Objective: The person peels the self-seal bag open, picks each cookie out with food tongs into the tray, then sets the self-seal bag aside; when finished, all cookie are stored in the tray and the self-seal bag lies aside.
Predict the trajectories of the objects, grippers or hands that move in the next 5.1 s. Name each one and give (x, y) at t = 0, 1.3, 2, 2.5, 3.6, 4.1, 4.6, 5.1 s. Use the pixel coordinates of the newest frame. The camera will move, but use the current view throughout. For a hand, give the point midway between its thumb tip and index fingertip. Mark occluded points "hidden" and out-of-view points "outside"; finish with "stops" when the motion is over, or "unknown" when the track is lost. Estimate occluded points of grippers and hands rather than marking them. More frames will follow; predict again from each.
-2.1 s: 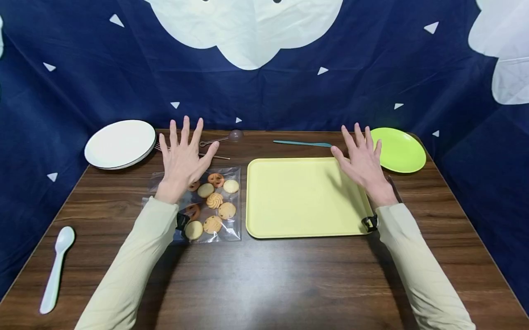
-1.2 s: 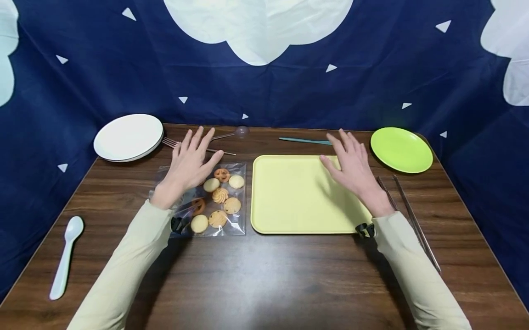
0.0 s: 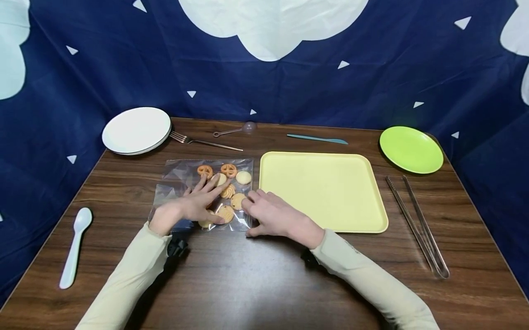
right hand: (241, 225) (248, 221) (241, 218) (249, 214) (246, 208) (244, 199) (252, 195) (242, 187)

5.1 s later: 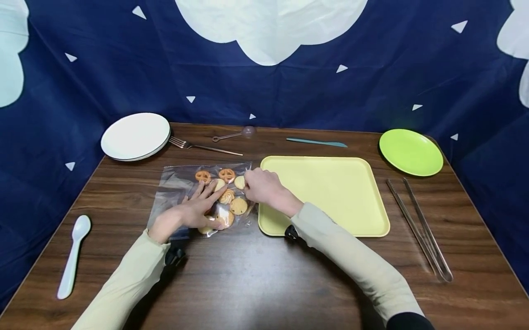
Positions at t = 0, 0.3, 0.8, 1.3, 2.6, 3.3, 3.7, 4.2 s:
right hand: (243, 191) (247, 190) (252, 188) (246, 179) (241, 175) (262, 171) (256, 175) (321, 172)

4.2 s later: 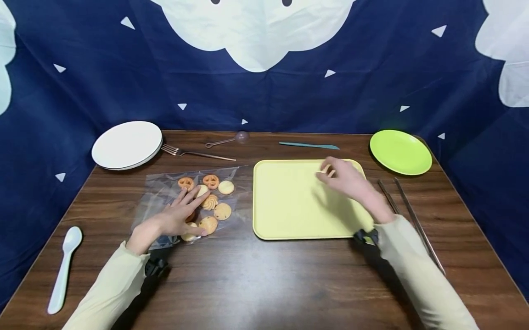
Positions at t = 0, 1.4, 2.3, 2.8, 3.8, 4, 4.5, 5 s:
metal food tongs: (413, 225) (421, 230) (360, 197) (325, 189) (271, 186) (266, 187) (265, 187) (297, 181)
plain pale round cookie: (226, 187) (226, 187) (226, 187) (226, 187) (226, 187) (226, 187) (227, 184) (254, 174)
left hand: (201, 212) (165, 207) (159, 208) (156, 202) (158, 192) stops
right hand: (312, 174) (415, 230) (356, 204) (322, 197) (266, 188) (262, 189) (260, 190) (291, 184)

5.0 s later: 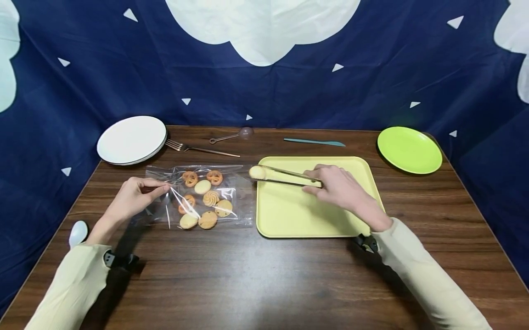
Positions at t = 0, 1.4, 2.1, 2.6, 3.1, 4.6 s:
metal food tongs: (302, 180) (268, 199) (266, 201) (296, 189) (343, 182) (255, 195)
plain pale round cookie: (258, 172) (282, 173) stops
chocolate chip cookie: (223, 208) (223, 208) (225, 206) (252, 187) (300, 173) (303, 174)
right hand: (296, 182) (270, 202) (265, 205) (297, 193) (341, 186) (258, 198)

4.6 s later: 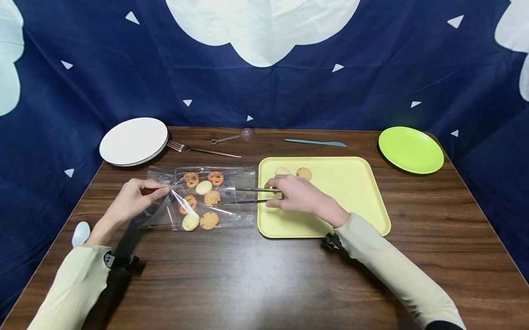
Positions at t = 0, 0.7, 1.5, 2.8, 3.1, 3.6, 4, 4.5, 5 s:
metal food tongs: (256, 195) (257, 196) (345, 184) (310, 192) (276, 191) (254, 186) (255, 186) (253, 185) (261, 189)
ridged swirl cookie: (212, 198) (217, 197) (301, 171) (332, 174) stops
right hand: (259, 198) (253, 199) (340, 189) (308, 196) (272, 194) (250, 190) (251, 190) (249, 193) (260, 197)

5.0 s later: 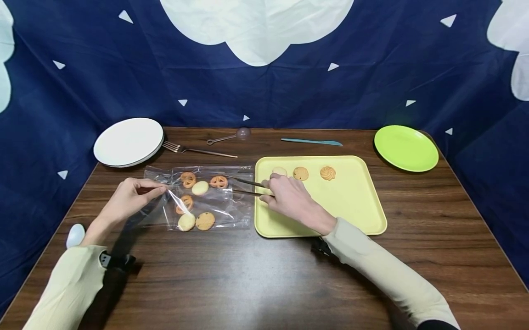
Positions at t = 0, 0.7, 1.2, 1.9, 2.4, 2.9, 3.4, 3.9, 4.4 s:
metal food tongs: (258, 189) (320, 202) (326, 204) (266, 202) (250, 206) (247, 205) (253, 205) (299, 196) (351, 198)
pretzel-shaped cookie: (218, 182) (277, 189) stops
chocolate chip cookie: (205, 221) (205, 221) (205, 221) (205, 221) (205, 221) (205, 216) (209, 214) (255, 194) (304, 189)
right hand: (257, 197) (317, 206) (323, 210) (265, 206) (247, 207) (244, 205) (251, 205) (300, 199) (348, 199)

